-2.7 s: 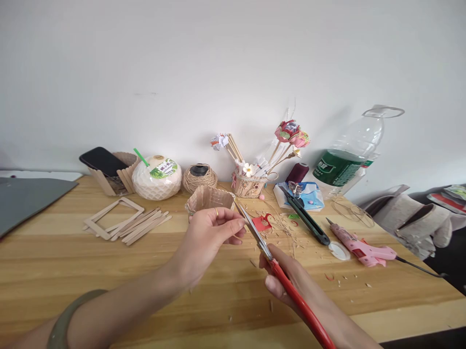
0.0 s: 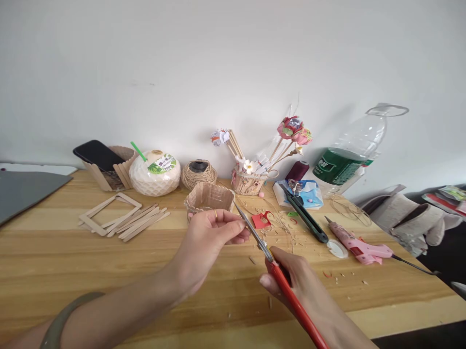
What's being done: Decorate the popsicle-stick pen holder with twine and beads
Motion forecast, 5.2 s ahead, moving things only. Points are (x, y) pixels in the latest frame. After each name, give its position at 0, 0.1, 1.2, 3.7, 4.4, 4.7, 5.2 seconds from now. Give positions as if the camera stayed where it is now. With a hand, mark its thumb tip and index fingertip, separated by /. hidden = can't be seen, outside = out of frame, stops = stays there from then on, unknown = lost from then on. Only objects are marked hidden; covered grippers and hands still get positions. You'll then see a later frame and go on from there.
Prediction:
red and yellow scissors: (270, 260) (270, 260) (289, 258) hidden (311, 246) (312, 246) (309, 242)
thin wood sliver: (246, 224) (246, 224) (250, 260) stops
left hand: (248, 222)/(246, 225) (247, 222)/(245, 225) (254, 230)/(253, 234) unknown
right hand: (251, 270)/(277, 282) (250, 269)/(277, 282) (271, 263)/(290, 282) unknown

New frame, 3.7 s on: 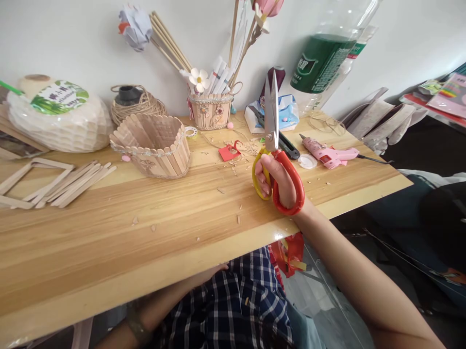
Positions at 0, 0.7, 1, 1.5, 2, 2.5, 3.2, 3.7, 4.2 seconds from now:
red and yellow scissors: hidden (275, 153) (276, 153) (272, 149) (261, 130) (250, 109) (261, 112) (256, 115) (259, 119)

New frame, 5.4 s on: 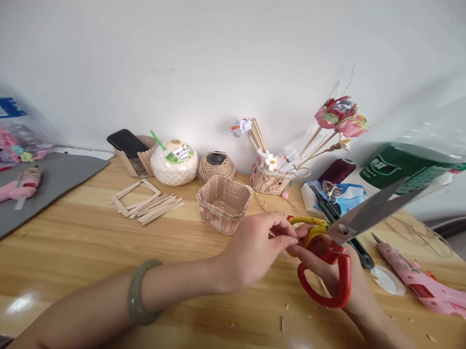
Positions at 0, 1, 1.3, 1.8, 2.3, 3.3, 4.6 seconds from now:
red and yellow scissors: (336, 240) (342, 243) (344, 243) (342, 242) (324, 246) (306, 253) (303, 250)
thin wood sliver: (298, 241) (290, 240) (289, 240) (287, 242) (283, 223) (280, 211) (276, 211)
left hand: (297, 238)/(300, 243) (298, 241)/(296, 250) (299, 238)/(298, 244) (297, 240)/(296, 245) (293, 220)/(291, 223) (285, 206)/(286, 211) (277, 210)/(284, 213)
right hand: (288, 242)/(293, 239) (295, 246)/(299, 244) (296, 247)/(301, 244) (294, 247)/(300, 245) (307, 247)/(300, 255) (283, 255)/(283, 254) (278, 249)/(289, 255)

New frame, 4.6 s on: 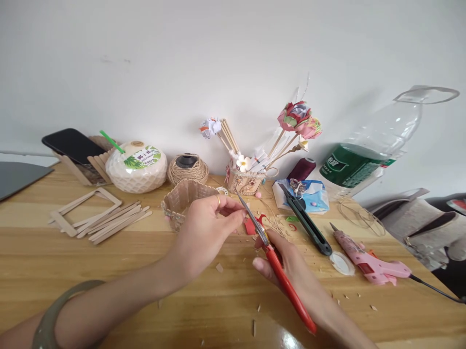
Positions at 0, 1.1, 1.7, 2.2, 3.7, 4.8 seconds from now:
red and yellow scissors: (269, 249) (270, 252) (270, 252) (271, 253) (286, 247) (270, 248)
thin wood sliver: (245, 212) (248, 214) (248, 214) (248, 215) (253, 214) (222, 234)
left hand: (243, 212)/(249, 214) (249, 212)/(247, 215) (249, 213)/(247, 215) (249, 213)/(247, 217) (255, 212)/(247, 216) (221, 230)/(220, 229)
right hand: (245, 253)/(258, 255) (254, 259)/(260, 261) (248, 257)/(268, 265) (248, 257)/(270, 267) (281, 257)/(279, 269) (280, 247)/(289, 254)

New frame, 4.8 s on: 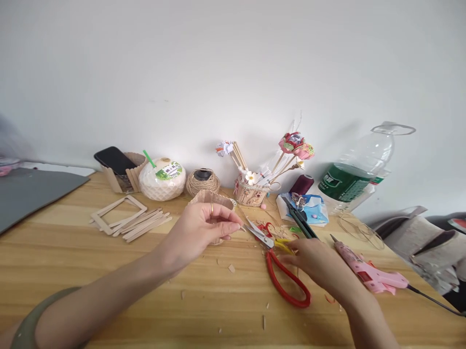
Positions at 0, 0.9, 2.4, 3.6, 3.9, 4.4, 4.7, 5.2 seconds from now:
red and yellow scissors: (276, 253) (272, 242) (272, 242) (272, 242) (272, 242) (272, 242) (272, 242) (275, 252)
popsicle-stick pen holder: (212, 205) hidden (220, 227) (222, 230) (225, 227) (211, 210) (210, 200) (210, 200)
thin wood sliver: (242, 228) (227, 227) (222, 229) (224, 232) (226, 231) (239, 229) (241, 229) (245, 220)
right hand: (285, 253)/(292, 259) (233, 231)/(228, 234) (232, 236)/(223, 232) (231, 236)/(228, 236) (233, 232)/(231, 235) (244, 231)/(241, 236) (248, 233)/(246, 236) (275, 246)/(278, 240)

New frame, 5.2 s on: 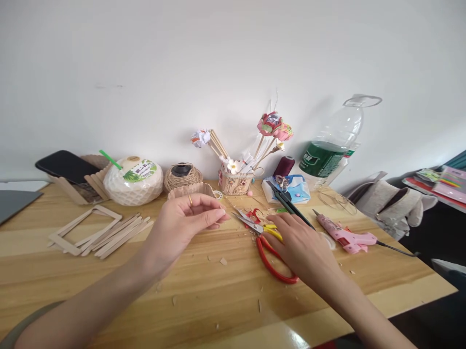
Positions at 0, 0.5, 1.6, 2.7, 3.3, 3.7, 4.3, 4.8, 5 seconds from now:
red and yellow scissors: (264, 237) (263, 235) (257, 249) (251, 248) (248, 245) (248, 246) stops
thin wood sliver: (228, 213) (223, 212) (222, 211) (219, 214) (216, 211) (218, 210) stops
left hand: (226, 209)/(223, 209) (222, 208)/(218, 209) (222, 208)/(221, 210) (221, 211)/(219, 214) (216, 211)/(217, 213) (218, 210)/(218, 212) stops
right hand: (264, 231)/(266, 225) (268, 244)/(272, 228) (240, 258)/(260, 255) (229, 255)/(253, 258) (226, 250)/(252, 255) (225, 252)/(250, 257) (232, 257)/(238, 263) (233, 254)/(240, 264) (232, 258)/(240, 264)

